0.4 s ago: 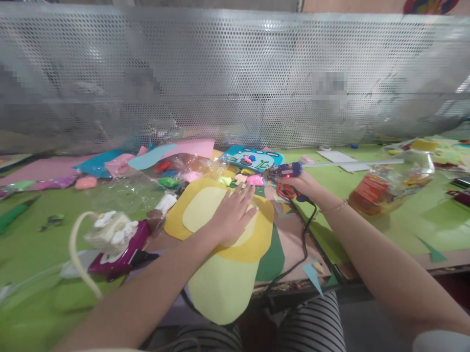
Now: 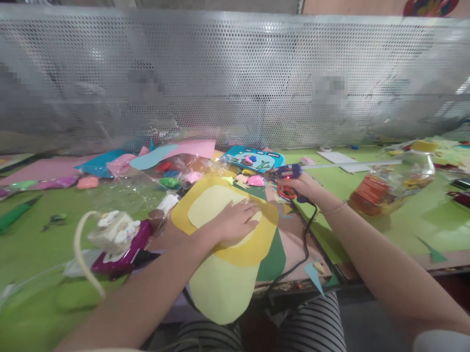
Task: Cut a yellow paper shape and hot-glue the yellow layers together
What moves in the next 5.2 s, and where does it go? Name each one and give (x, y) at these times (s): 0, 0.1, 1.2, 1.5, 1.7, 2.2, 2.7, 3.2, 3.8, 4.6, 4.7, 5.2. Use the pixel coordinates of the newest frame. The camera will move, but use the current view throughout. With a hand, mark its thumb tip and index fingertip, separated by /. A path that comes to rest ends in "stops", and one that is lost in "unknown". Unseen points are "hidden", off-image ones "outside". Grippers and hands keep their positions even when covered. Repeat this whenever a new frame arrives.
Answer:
dark yellow rounded paper sheet: (225, 220) (227, 223) (242, 233) (242, 233) (240, 232) (236, 225) (236, 225) (241, 235) (240, 235) (239, 222) stops
pale yellow rounded paper cutout: (224, 214) (225, 216) (239, 222) (239, 222) (237, 222) (233, 216) (233, 215) (238, 224) (238, 224) (240, 215) stops
left hand: (259, 220)/(261, 212) (258, 216)/(260, 217) (264, 233)/(252, 231) (262, 234)/(256, 237) (253, 228)/(252, 231) (261, 226)/(259, 212) (269, 241)/(286, 240) (277, 251)/(258, 244) (272, 243)/(262, 234) (255, 238)/(249, 205) (256, 240)/(252, 205) (255, 221)/(248, 212)

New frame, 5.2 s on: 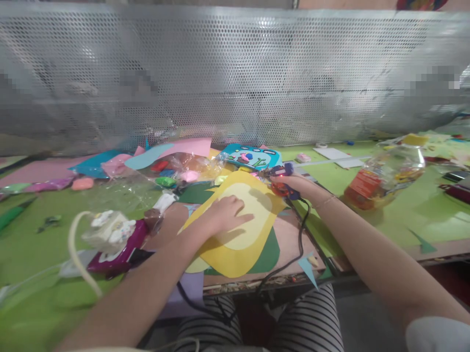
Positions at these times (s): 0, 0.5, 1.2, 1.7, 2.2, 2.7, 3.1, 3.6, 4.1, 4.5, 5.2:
blue hot glue gun: (281, 172) (283, 170) (286, 171) (284, 172) (287, 176) (266, 208) (272, 200) (289, 176) (289, 170) (284, 171) (278, 176)
dark yellow rounded paper sheet: (235, 223) (236, 226) (225, 217) (227, 224) (224, 221) (224, 221) (224, 221) (224, 221) (224, 221) (224, 221) (232, 226)
pale yellow rounded paper cutout: (238, 215) (239, 218) (230, 212) (229, 217) (225, 209) (224, 210) (225, 211) (226, 214) (226, 214) (226, 214) (234, 220)
left hand: (250, 218)/(244, 209) (223, 199)/(217, 186) (208, 186)/(210, 176) (265, 241)/(258, 213) (246, 208)/(244, 214) (244, 207)/(243, 210) (247, 207)/(244, 213) (258, 219)/(258, 201) (255, 216)/(250, 194) (247, 211)/(239, 193) (252, 217)/(247, 197)
right hand: (269, 179)/(271, 178) (273, 175)/(272, 174) (278, 174)/(269, 178) (274, 175)/(264, 179) (280, 188)/(281, 193) (272, 222)/(262, 215) (275, 214)/(273, 212) (284, 191)/(288, 195) (280, 180)/(282, 185) (272, 179)/(273, 179) (268, 182)/(266, 184)

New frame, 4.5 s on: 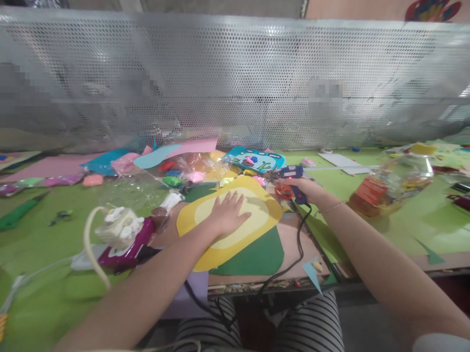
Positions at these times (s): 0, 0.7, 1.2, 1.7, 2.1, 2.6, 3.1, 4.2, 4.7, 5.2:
blue hot glue gun: (290, 175) (283, 179) (293, 171) (305, 165) (274, 201) (264, 208) (266, 211) (283, 185) (296, 170) (295, 170)
dark yellow rounded paper sheet: (228, 221) (237, 227) (251, 202) (248, 201) (246, 200) (244, 200) (245, 204) (249, 204) stops
pale yellow rounded paper cutout: (231, 215) (239, 222) (251, 199) (248, 196) (246, 193) (245, 194) (246, 197) (250, 201) stops
left hand: (251, 213)/(244, 195) (257, 220)/(252, 199) (255, 233)/(255, 215) unknown
right hand: (278, 182)/(278, 182) (273, 185)/(271, 188) (282, 173)/(280, 171) (291, 170)/(288, 173) (275, 216)/(276, 218) (265, 222)/(256, 217) (269, 224)/(266, 222) (281, 198)/(278, 194) (282, 175)/(286, 175) (282, 178)/(285, 174)

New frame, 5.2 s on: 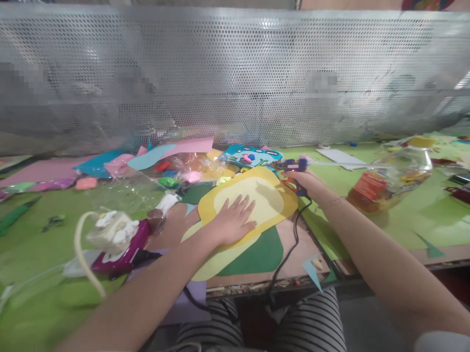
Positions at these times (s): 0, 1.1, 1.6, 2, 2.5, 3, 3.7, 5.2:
blue hot glue gun: (292, 167) (302, 161) (287, 173) stops
dark yellow rounded paper sheet: (248, 205) (244, 210) (240, 218) (239, 217) (239, 221) (239, 221) (243, 233) (247, 237)
pale yellow rounded paper cutout: (249, 201) (245, 206) (240, 213) (240, 212) (241, 215) (241, 217) (246, 226) (251, 227)
left hand: (258, 221)/(257, 201) (258, 241)/(257, 208) (255, 242)/(255, 208) (255, 243)/(258, 211) (258, 246)/(260, 214) (228, 201)/(222, 194) (230, 200)/(223, 198) (230, 205)/(237, 205)
right hand: (280, 175)/(283, 172) (290, 164)/(292, 163) (276, 179)/(276, 179) (276, 180)/(275, 181) (276, 180)/(275, 183) (275, 181)/(273, 183) stops

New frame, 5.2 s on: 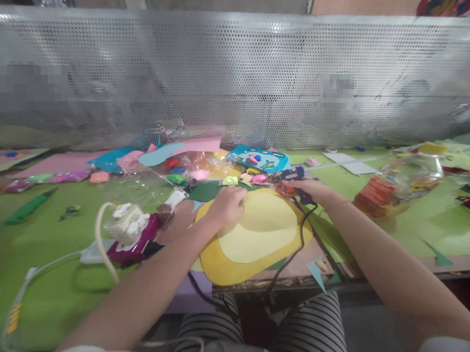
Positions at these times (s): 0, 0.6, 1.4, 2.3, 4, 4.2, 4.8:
blue hot glue gun: (292, 176) (271, 193) (293, 174) (297, 171) (312, 163) (318, 159) (319, 160)
dark yellow rounded paper sheet: (252, 236) (246, 229) (249, 228) (249, 228) (245, 217) (256, 208) (269, 173)
pale yellow rounded paper cutout: (256, 226) (247, 228) (252, 223) (252, 223) (246, 212) (251, 200) (238, 180)
left hand: (236, 204)/(243, 203) (237, 199)/(236, 202) (259, 224)/(264, 207) (258, 218)/(253, 198) (247, 226)/(254, 235) (239, 214)/(236, 222) (239, 196)/(244, 202)
right hand: (281, 183)/(278, 186) (268, 204)/(272, 208) (282, 181)/(288, 184) (285, 177)/(290, 178) (301, 163)/(302, 169) (311, 158)/(310, 165) (307, 160)/(309, 165)

